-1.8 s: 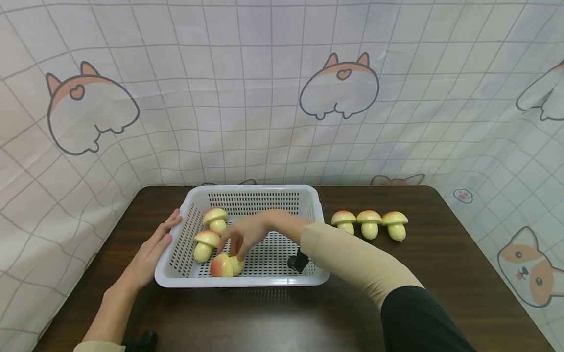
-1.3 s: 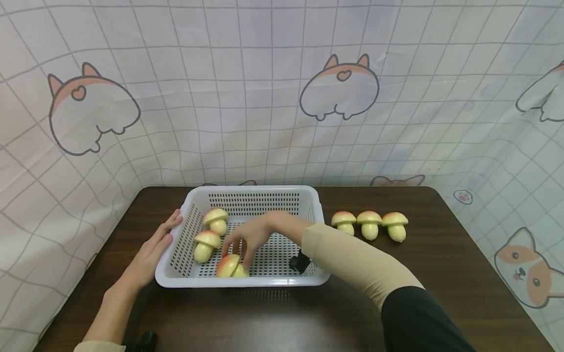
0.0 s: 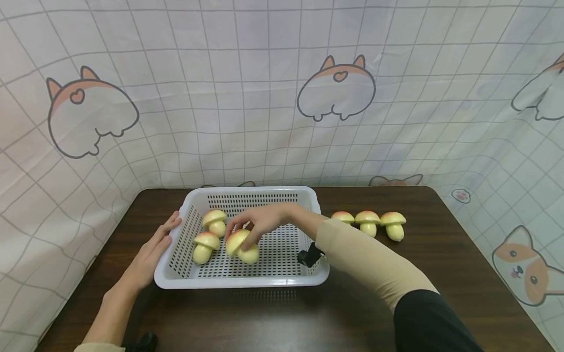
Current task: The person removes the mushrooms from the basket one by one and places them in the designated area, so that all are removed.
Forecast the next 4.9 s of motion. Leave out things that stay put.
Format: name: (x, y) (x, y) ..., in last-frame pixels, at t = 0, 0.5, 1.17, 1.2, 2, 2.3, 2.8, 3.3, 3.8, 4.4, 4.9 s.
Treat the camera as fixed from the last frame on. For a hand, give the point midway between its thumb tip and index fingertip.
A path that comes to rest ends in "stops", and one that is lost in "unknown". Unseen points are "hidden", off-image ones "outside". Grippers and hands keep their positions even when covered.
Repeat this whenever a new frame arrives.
yellow toy mushroom with red-tinted cap: (242, 246) (249, 229) (279, 217) (281, 218) (335, 215) (348, 222) (357, 239) (358, 255) stops
right hand: (236, 242) (242, 225) (272, 212) (275, 211) (330, 207) (344, 214) (351, 231) (352, 246) stops

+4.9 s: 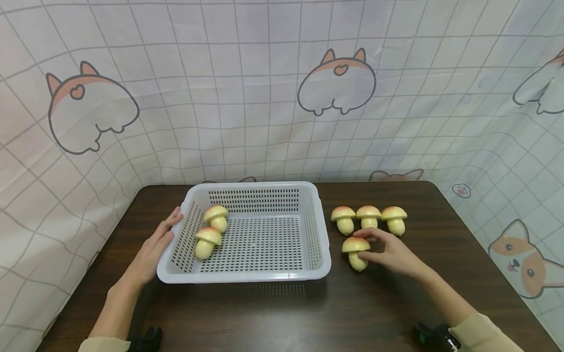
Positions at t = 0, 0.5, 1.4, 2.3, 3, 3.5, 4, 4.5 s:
right hand: (352, 242) (348, 238) (356, 230) (319, 183) (268, 185) (244, 194) (228, 208) (219, 217)

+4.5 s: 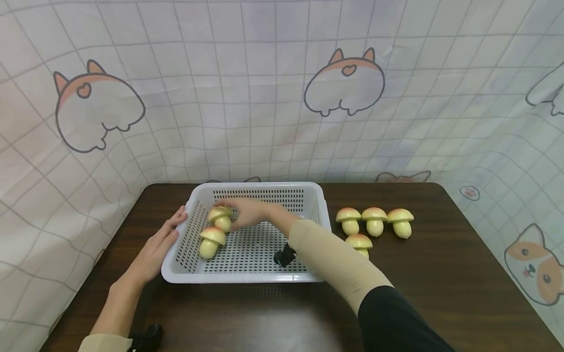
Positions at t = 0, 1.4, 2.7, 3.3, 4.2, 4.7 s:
yellow toy mushroom with red-tinted cap: (221, 219) (237, 230) (282, 220) (324, 218) (380, 226) (395, 239)
right hand: (224, 217) (230, 227) (274, 217) (314, 212) (370, 219) (383, 229)

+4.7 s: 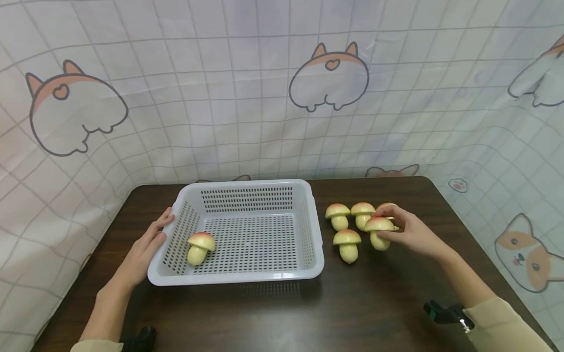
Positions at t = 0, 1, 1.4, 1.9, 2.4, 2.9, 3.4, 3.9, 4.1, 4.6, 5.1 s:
yellow toy mushroom with red-tinted cap: (380, 233) (378, 244) stops
right hand: (371, 223) (372, 234) (375, 233) (372, 231) (376, 228) (367, 201) (325, 185) (277, 188) (262, 190) (229, 204) (211, 222)

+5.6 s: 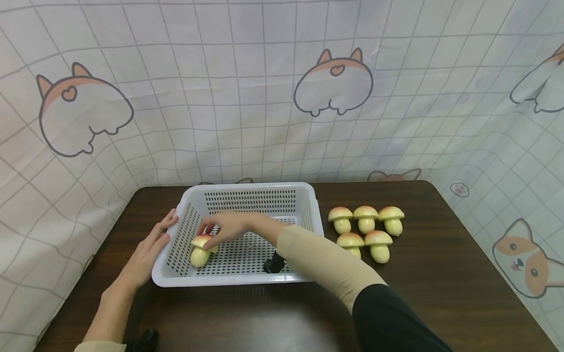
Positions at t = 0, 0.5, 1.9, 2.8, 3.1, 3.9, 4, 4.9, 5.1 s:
yellow toy mushroom with red-tinted cap: (203, 250) (205, 248) (223, 232) (261, 216) (278, 214) (330, 214) (337, 215) (393, 223) (402, 224)
right hand: (205, 238) (206, 238) (218, 229) (256, 213) (273, 210) (324, 207) (330, 207) (386, 215) (395, 216)

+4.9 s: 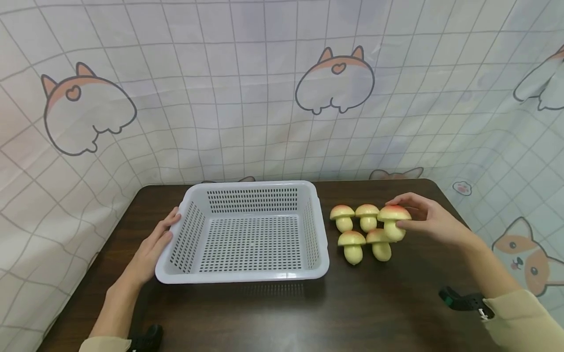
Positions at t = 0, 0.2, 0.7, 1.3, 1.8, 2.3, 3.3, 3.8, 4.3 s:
yellow toy mushroom with red-tinted cap: (394, 221) (404, 222) (415, 237) (417, 245) (417, 245) (417, 244) (411, 243) stops
right hand: (388, 213) (397, 215) (406, 227) (407, 234) stops

